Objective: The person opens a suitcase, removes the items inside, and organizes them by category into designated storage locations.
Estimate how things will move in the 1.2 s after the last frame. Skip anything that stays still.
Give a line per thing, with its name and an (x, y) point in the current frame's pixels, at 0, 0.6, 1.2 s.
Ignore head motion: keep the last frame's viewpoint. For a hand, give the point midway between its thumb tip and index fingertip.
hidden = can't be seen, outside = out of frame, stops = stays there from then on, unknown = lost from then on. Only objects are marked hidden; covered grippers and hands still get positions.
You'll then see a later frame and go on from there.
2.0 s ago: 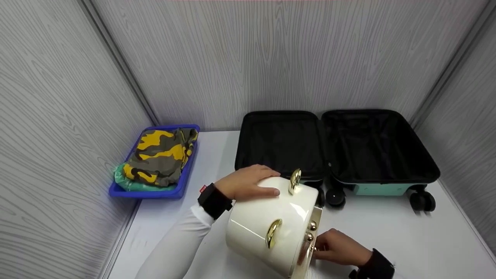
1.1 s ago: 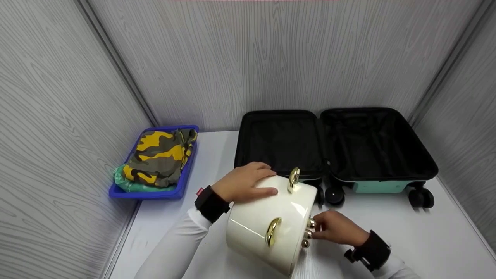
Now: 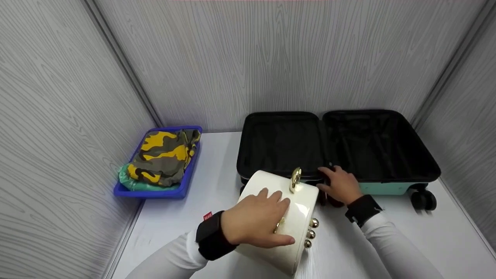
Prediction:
cream cosmetic organizer with gold handles: (274, 222) (262, 221) (243, 218)
mint green suitcase with black lining: (330, 152) (332, 152) (349, 153)
left hand: (284, 220) (259, 219) (228, 213)
right hand: (316, 173) (316, 176) (332, 175)

